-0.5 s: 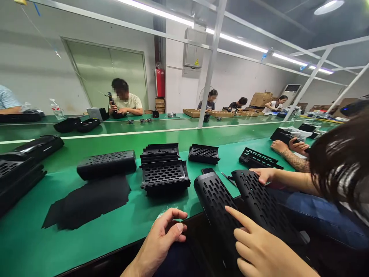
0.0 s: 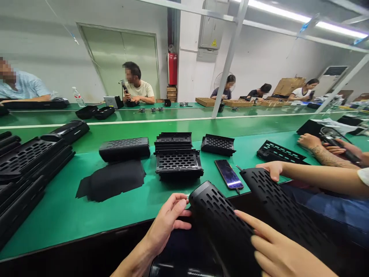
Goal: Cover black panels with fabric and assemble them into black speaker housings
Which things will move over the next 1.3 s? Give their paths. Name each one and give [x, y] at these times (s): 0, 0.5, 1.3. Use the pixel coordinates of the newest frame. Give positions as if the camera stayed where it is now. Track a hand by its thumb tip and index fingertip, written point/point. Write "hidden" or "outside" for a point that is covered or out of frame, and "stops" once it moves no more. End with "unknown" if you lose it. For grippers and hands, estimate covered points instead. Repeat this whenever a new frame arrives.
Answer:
black speaker housing: [222, 227] [206, 258] [183, 239]
left hand: [184, 198]/[188, 200] [161, 238]/[169, 227] [156, 269]/[151, 234]

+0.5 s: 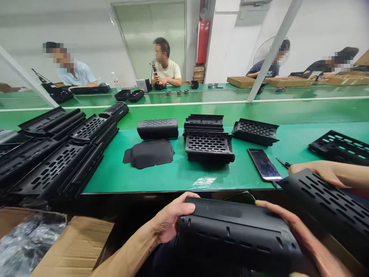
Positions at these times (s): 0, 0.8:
black speaker housing: [236, 235] [213, 213]
left hand: [193, 206]/[199, 200] [190, 228]/[182, 202]
right hand: [285, 260]/[269, 204] [241, 202]/[247, 185]

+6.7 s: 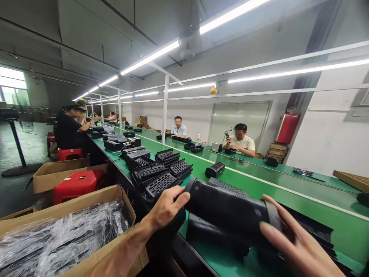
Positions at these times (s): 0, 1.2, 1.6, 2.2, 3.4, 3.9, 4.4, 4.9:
black speaker housing: [231, 212] [201, 164] stops
black speaker housing: [215, 170] [220, 162] [225, 152] [199, 158] [214, 164] stops
curved black panel: hidden hidden hidden hidden [269, 238] [314, 276] [306, 251] [307, 251]
right hand: [266, 222]/[267, 197] [223, 173]/[211, 168] [224, 157]/[223, 152] [202, 167]/[200, 153] [286, 206]/[286, 226] [363, 249]/[352, 263] outside [328, 232]/[332, 245]

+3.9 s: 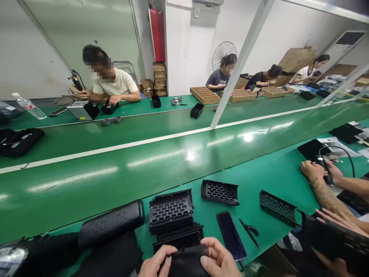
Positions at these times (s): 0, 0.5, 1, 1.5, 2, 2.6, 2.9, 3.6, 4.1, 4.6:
curved black perforated panel: [171, 209] [171, 209] [173, 211] [171, 211] [181, 226] [174, 229] [178, 232] [181, 249] stops
curved black panel: [188, 262] [182, 256] [183, 255] [183, 255] hidden hidden hidden hidden hidden hidden
right hand: [204, 257]/[200, 246] [207, 212]/[206, 215] [190, 203]/[192, 210] [189, 203]/[191, 207] [201, 216]/[201, 208] [203, 227]/[197, 217] [200, 220]/[196, 218] [204, 219]/[207, 223] [209, 250]/[209, 258] [213, 254]/[213, 259]

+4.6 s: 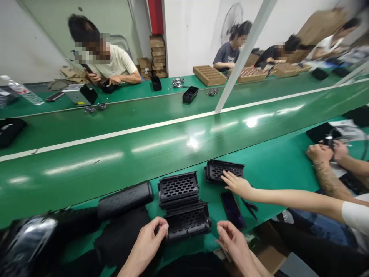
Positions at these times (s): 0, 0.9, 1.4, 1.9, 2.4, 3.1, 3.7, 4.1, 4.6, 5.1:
curved black perforated panel: [187, 222] [183, 226] [194, 247] [189, 276] [183, 273] [188, 260] [195, 250] [215, 254] [233, 253] [231, 252]
left hand: [167, 224]/[166, 235] [160, 225]/[163, 229] [155, 246]/[163, 238] outside [137, 257]/[141, 254] [153, 240]/[153, 248] [165, 230]/[166, 237] [189, 230]/[186, 237] [209, 223]/[207, 229] [208, 221]/[205, 229]
right hand: [218, 226]/[217, 230] [202, 232]/[202, 221] [212, 240]/[216, 230] [217, 260]/[214, 242] [220, 263]/[210, 253] [221, 251]/[212, 246] [223, 246]/[217, 242] [238, 244]/[237, 238] [257, 256]/[256, 254] [257, 261]/[255, 265]

